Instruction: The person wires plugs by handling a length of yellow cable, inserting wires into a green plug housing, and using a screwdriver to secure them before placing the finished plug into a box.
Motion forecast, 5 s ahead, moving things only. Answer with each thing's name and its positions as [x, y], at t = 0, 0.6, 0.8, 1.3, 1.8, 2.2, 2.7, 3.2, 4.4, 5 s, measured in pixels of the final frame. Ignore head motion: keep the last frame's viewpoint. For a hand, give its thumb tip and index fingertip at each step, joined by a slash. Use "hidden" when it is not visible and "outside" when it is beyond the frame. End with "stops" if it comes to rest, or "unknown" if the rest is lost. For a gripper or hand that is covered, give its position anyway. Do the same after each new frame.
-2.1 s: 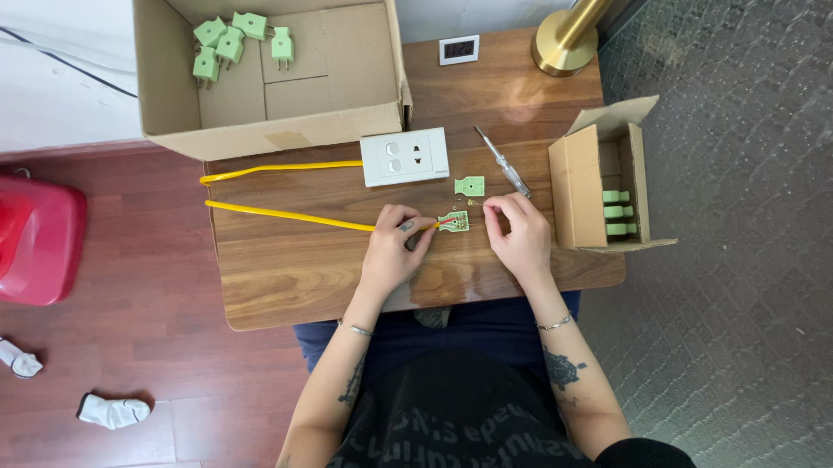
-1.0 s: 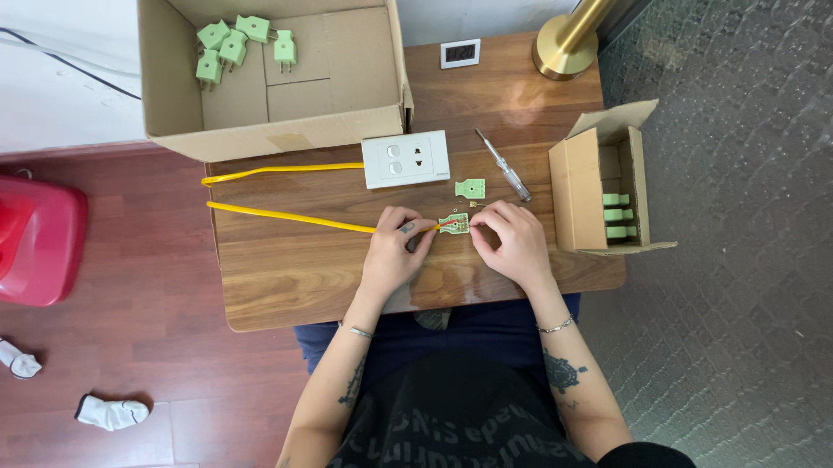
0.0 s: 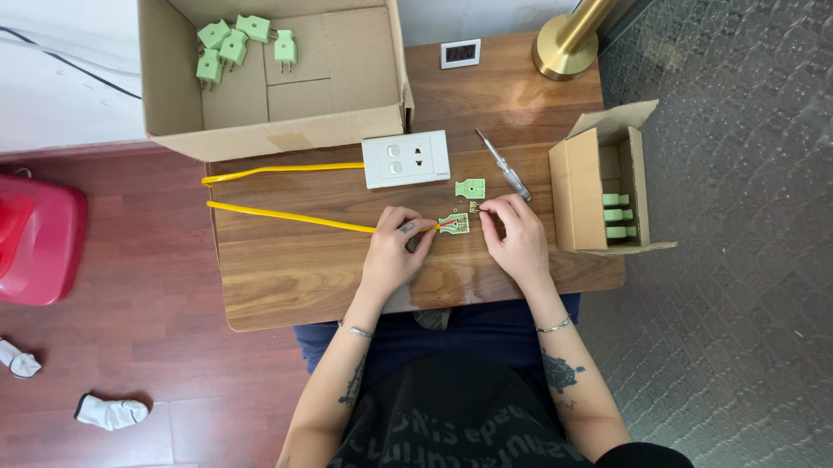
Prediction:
brass plug prong: [475, 211] [475, 207] [475, 207] [475, 207] [475, 207] [475, 207] [475, 207] [477, 209] [467, 228] [470, 227]
left hand: [431, 232]/[435, 226] [426, 235]/[435, 226] [427, 233]/[435, 227] [407, 203]/[401, 212] [399, 201]/[393, 212] [404, 208]/[397, 219] [453, 237]/[450, 217] stops
right hand: [484, 213]/[482, 211] [464, 230]/[466, 213] [464, 230]/[466, 213] [464, 231]/[466, 213] [464, 230]/[466, 213] [464, 231]/[465, 213] [463, 233]/[465, 216] [485, 212]/[484, 213] [471, 228]/[473, 227] [482, 214]/[481, 214]

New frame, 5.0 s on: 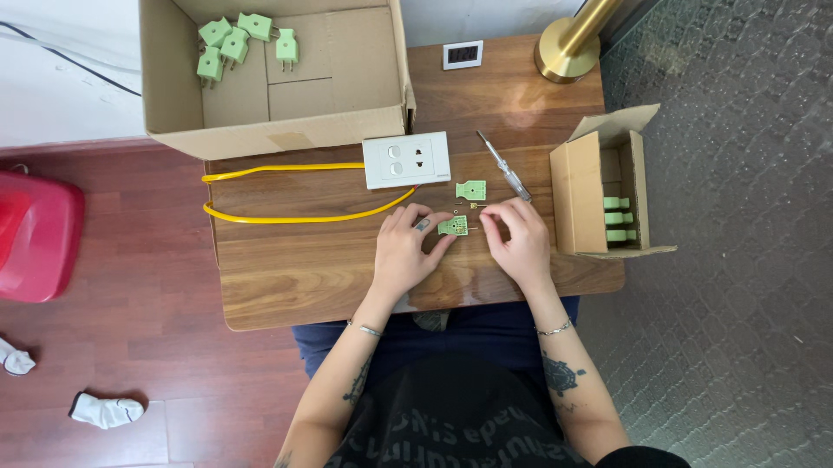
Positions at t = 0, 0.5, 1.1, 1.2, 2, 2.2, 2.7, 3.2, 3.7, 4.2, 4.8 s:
green plug cover: [471, 190] [471, 190] [471, 190] [471, 190] [469, 190] [471, 193] [479, 193] [481, 189] [483, 193] [464, 220] [456, 224]
brass plug prong: [475, 205] [475, 205] [468, 222] [469, 222] [470, 222] [470, 221] [470, 221] [470, 220] [468, 221] hidden hidden
right hand: [483, 216]/[482, 216] [491, 208]/[489, 208] [476, 220]/[475, 220] [476, 219]/[476, 220] [479, 204]/[472, 191] [476, 205]/[471, 194] [489, 198]/[486, 181] [482, 196]/[491, 183] [481, 203]/[490, 184] [463, 231]/[466, 210] [455, 235]/[458, 213]

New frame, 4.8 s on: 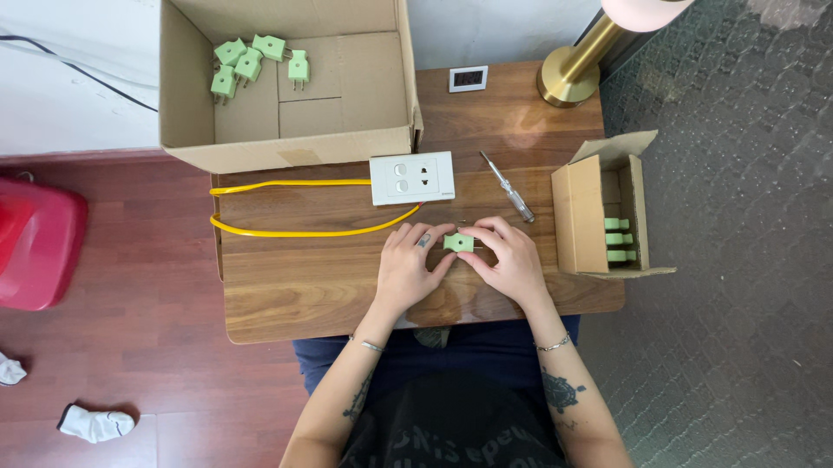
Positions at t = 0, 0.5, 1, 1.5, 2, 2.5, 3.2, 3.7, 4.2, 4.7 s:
small metal nut: [459, 229] [459, 229] [459, 229] [459, 229] [459, 229] [459, 228] [435, 237] [437, 234] hidden hidden
left hand: [451, 256]/[453, 228] [452, 255]/[453, 232] [452, 252]/[447, 245] [450, 250]/[453, 242] [450, 256]/[451, 245] [435, 245]/[454, 236] [430, 240]/[431, 235] [429, 239]/[430, 236] [452, 244]/[454, 243] [456, 244]/[457, 241]

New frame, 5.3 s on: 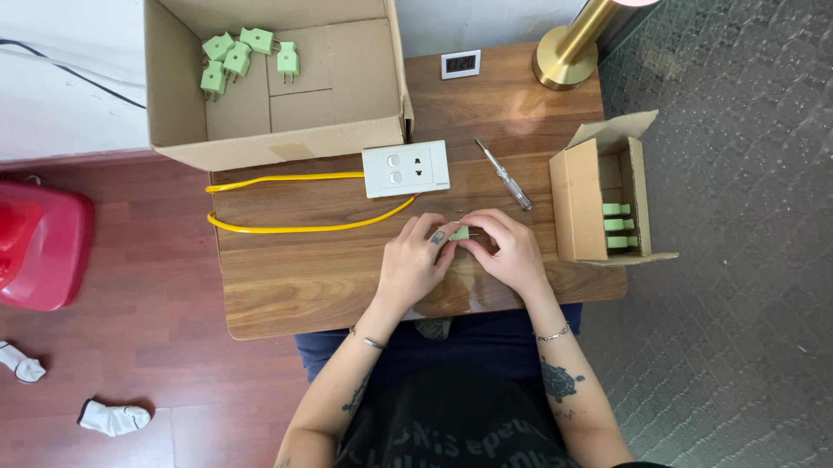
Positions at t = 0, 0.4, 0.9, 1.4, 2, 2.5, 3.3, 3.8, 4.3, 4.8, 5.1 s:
green plug housing base: [459, 233] [461, 232] [455, 223] [439, 207] stops
green plug cover: [461, 235] [462, 235] [458, 226] [441, 207] [450, 212] [448, 215] [443, 210] stops
clear-handled screwdriver: [504, 175] [504, 175] [504, 175] [504, 175] [504, 175] [504, 175] [501, 175] [492, 230] [481, 237] stops
small screw: [461, 211] [461, 211] [460, 211] [460, 211] [458, 216] [453, 219] [444, 213] [443, 212] hidden hidden hidden
left hand: [449, 244]/[454, 232] [441, 243]/[453, 233] [452, 239]/[454, 222] [438, 220]/[438, 209] [446, 225]/[444, 211] [447, 227]/[446, 211] [439, 222]/[439, 210] stops
right hand: [460, 240]/[462, 224] [460, 241]/[459, 221] [487, 217]/[482, 206] [462, 214]/[461, 211] [460, 217]/[461, 217] [454, 218]/[458, 218] [502, 193]/[515, 192] [497, 241]/[502, 234] [488, 248]/[490, 243] stops

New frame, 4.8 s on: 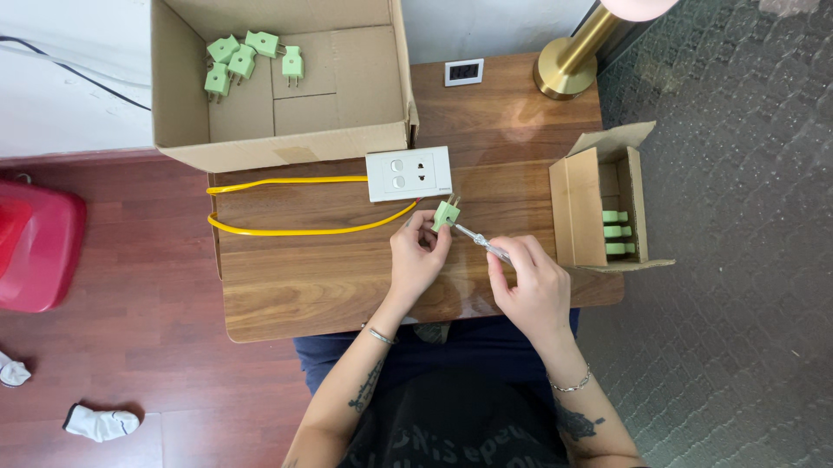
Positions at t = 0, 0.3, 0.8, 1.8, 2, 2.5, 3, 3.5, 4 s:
right hand: [490, 253]/[490, 249] [490, 254]/[491, 250] [488, 251]/[489, 246] [488, 256]/[486, 237] [487, 249]/[485, 231] [489, 247]/[487, 229] [484, 248]/[484, 233] [476, 240]/[486, 215] [487, 237]/[482, 219]

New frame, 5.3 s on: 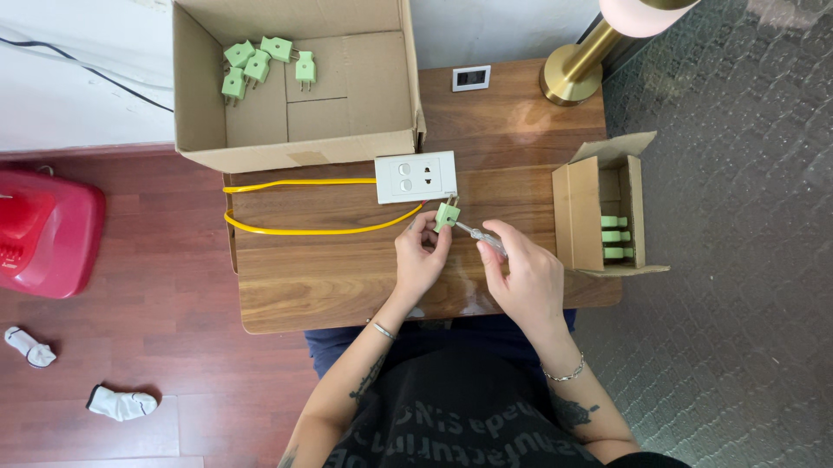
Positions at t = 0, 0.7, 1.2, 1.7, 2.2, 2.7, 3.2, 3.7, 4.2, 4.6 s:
right hand: [480, 244]/[481, 227] [487, 250]/[484, 246] stops

